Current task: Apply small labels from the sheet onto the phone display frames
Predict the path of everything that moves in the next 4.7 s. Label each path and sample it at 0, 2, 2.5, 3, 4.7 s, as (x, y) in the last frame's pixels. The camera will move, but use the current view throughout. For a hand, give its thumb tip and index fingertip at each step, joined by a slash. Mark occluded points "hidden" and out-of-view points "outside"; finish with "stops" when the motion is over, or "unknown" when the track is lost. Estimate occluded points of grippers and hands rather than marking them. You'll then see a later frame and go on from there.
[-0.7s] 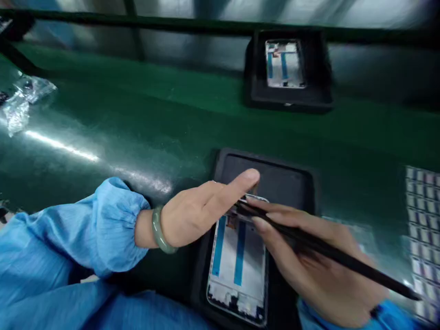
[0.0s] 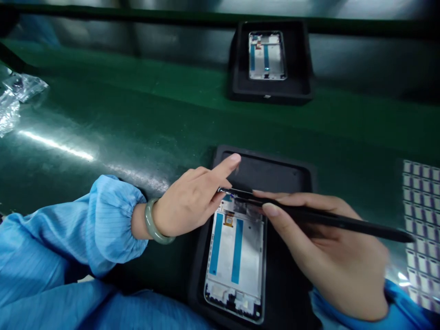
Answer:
black tweezers: (316, 215) hidden (346, 233) (342, 231) hidden
left hand: (228, 192)/(247, 154) (256, 219)/(283, 181) (249, 218)/(281, 184) (262, 226)/(289, 181) (252, 213)/(245, 201)

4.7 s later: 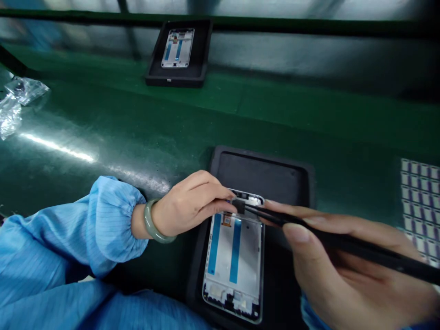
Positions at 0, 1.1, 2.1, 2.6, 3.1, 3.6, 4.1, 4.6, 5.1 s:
black tweezers: hidden (332, 264) (322, 205) (298, 227) (306, 218) (310, 204) (395, 219) (328, 232) (382, 213)
black tray with phone frame: (179, 53) (179, 53) (179, 53) (146, 56) (138, 97) (128, 134) stops
small translucent label: hidden hidden hidden hidden hidden hidden (228, 223) (230, 215) (272, 187)
left hand: (240, 208)/(234, 197) (240, 213)/(230, 205) (182, 92)/(161, 55) (164, 76)/(160, 62) (154, 139)/(153, 123) (167, 209)/(170, 180) (218, 264)/(229, 221) (227, 221)/(223, 223) (227, 210)/(235, 181)

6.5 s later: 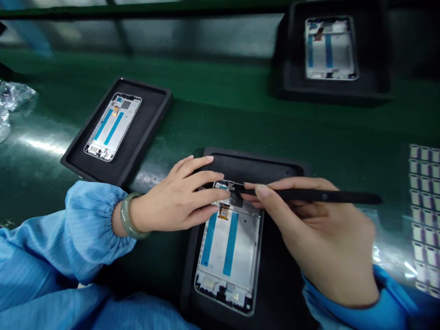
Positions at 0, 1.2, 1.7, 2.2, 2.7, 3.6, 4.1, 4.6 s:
black tweezers: (309, 195) (303, 191) (304, 197) (286, 192) (298, 194) (310, 195) (312, 174) (393, 214)
black tray with phone frame: (247, 238) (247, 238) (247, 238) (247, 238) (247, 238) (247, 238) (253, 247) (398, 91)
left hand: (217, 206)/(226, 195) (214, 202)/(230, 190) (215, 203)/(229, 191) (212, 202)/(226, 190) (214, 201)/(228, 190) (216, 202)/(229, 190) (215, 209)/(233, 194) (199, 109)/(207, 75)
right hand: (256, 186)/(265, 187) (250, 184)/(261, 178) (247, 189)/(256, 182) (239, 186)/(242, 181) (245, 187)/(256, 182) (249, 187)/(258, 181) (292, 170)/(303, 162) outside

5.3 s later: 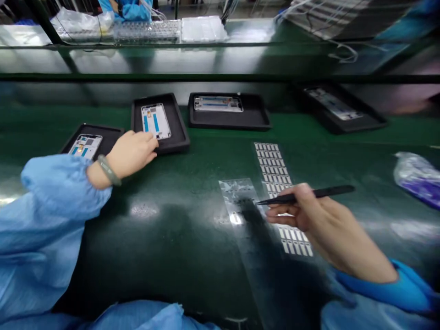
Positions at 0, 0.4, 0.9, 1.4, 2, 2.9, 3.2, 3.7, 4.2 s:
black tweezers: (306, 194) (282, 217) (275, 213) (270, 207) (268, 196) (211, 185) stops
black tray with phone frame: (159, 123) (179, 217) (184, 217) stops
left hand: (154, 153)/(151, 150) (188, 290)/(172, 284) (244, 264)/(237, 228) (237, 258)/(233, 229) (218, 243)/(219, 202) (171, 211)/(170, 200) (171, 210)/(170, 200) (171, 211)/(170, 200) (171, 209)/(176, 195)
right hand: (293, 184)/(280, 194) (252, 211)/(258, 211) (249, 208)/(253, 205) (241, 204)/(248, 203) (253, 191)/(252, 191) (184, 186)/(195, 187) stops

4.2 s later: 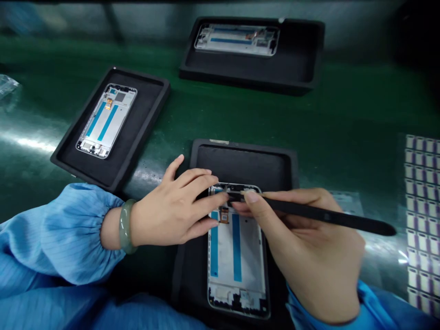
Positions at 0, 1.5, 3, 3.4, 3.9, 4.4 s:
black tweezers: (311, 213) (305, 196) (323, 197) (305, 196) (304, 193) (304, 196)
right hand: (246, 193)/(261, 198) (243, 187)/(254, 179) (249, 186)/(262, 181) (242, 185)/(252, 180) (242, 183)/(251, 178) (239, 188)/(250, 179)

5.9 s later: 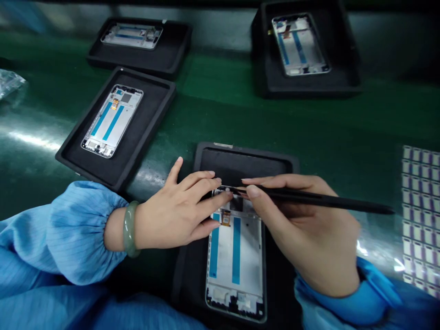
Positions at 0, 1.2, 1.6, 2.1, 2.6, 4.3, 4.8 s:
black tweezers: (313, 199) (317, 198) (305, 182) outside hidden hidden hidden
black tray with phone frame: (239, 234) (239, 234) (231, 237) (289, 156) (364, 51) stops
black tray with phone frame: (306, 49) (306, 49) (306, 49) (306, 49) (272, 19) (283, 281) (283, 281)
left hand: (220, 219)/(230, 195) (218, 218)/(230, 195) (212, 216)/(233, 197) (158, 168)/(155, 145) (241, 94)/(245, 75) outside unknown
right hand: (247, 188)/(255, 181) (260, 185)/(265, 181) (289, 182)/(301, 182) unknown

